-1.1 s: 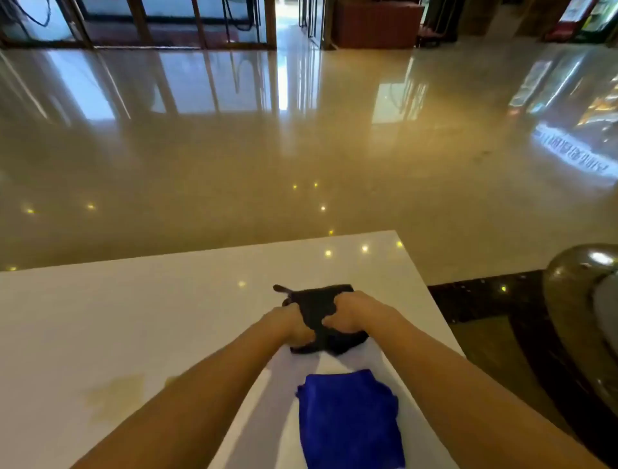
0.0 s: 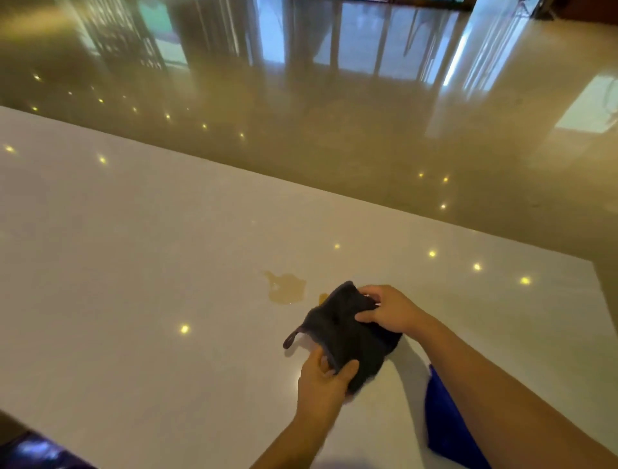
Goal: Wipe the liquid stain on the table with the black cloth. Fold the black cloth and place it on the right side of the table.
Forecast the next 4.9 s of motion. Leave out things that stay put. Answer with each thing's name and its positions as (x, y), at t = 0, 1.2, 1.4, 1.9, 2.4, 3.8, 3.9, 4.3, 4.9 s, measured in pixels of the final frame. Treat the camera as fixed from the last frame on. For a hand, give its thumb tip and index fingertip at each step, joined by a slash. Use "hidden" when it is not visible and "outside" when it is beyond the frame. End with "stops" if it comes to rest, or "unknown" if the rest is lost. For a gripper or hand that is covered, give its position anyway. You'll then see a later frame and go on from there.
black cloth: (348, 334) (349, 300) (347, 374) (293, 299) (312, 331) (313, 311) (314, 292) (313, 293) (454, 294)
left hand: (360, 356)/(350, 350) (273, 334)/(247, 309) (272, 333)/(245, 308) (272, 334)/(248, 313) (255, 334)/(243, 317) (232, 331)/(205, 309) (232, 330)/(206, 307) (290, 280)/(272, 284) (445, 282)/(439, 269)
right hand: (356, 317)/(349, 301) (324, 290)/(332, 266) (323, 354)/(322, 326) (298, 267)/(294, 260) (274, 323)/(281, 296) (277, 300)/(296, 274) (279, 280)/(299, 255) (321, 288)/(341, 295) (490, 299)/(484, 292)

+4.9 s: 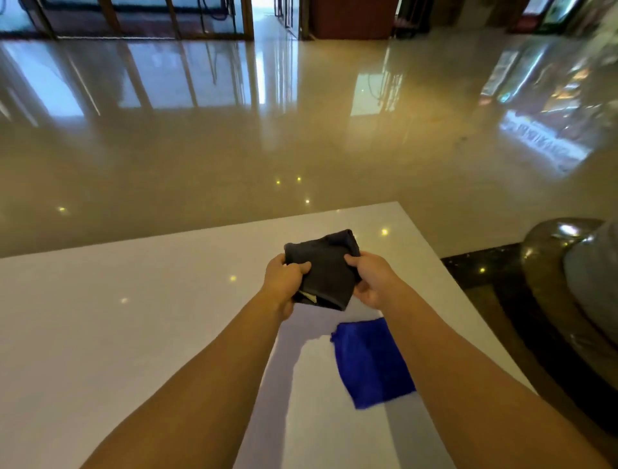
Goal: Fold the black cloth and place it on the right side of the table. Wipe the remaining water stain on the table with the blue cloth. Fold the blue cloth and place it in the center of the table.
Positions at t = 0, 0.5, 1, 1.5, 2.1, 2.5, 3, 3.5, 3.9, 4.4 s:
black cloth: (323, 270) (359, 280) stops
blue cloth: (373, 363) (392, 354) (262, 392) (210, 433) outside (161, 292) (183, 379) (233, 412) outside (386, 395)
left hand: (308, 265)/(301, 256) (376, 342)/(354, 343) (247, 385)/(229, 377) (131, 436)/(83, 426) (134, 434)/(90, 430) (145, 431)/(86, 430) (147, 432)/(89, 432) (142, 438)/(86, 431) outside (358, 387)/(356, 371)
right hand: (345, 260)/(340, 257) (395, 337)/(405, 326) (287, 356)/(286, 340) (205, 462)/(179, 427) outside (142, 309)/(151, 283) (173, 414)/(160, 376) (211, 446)/(215, 395) (274, 452)/(295, 423) (407, 373)/(407, 360)

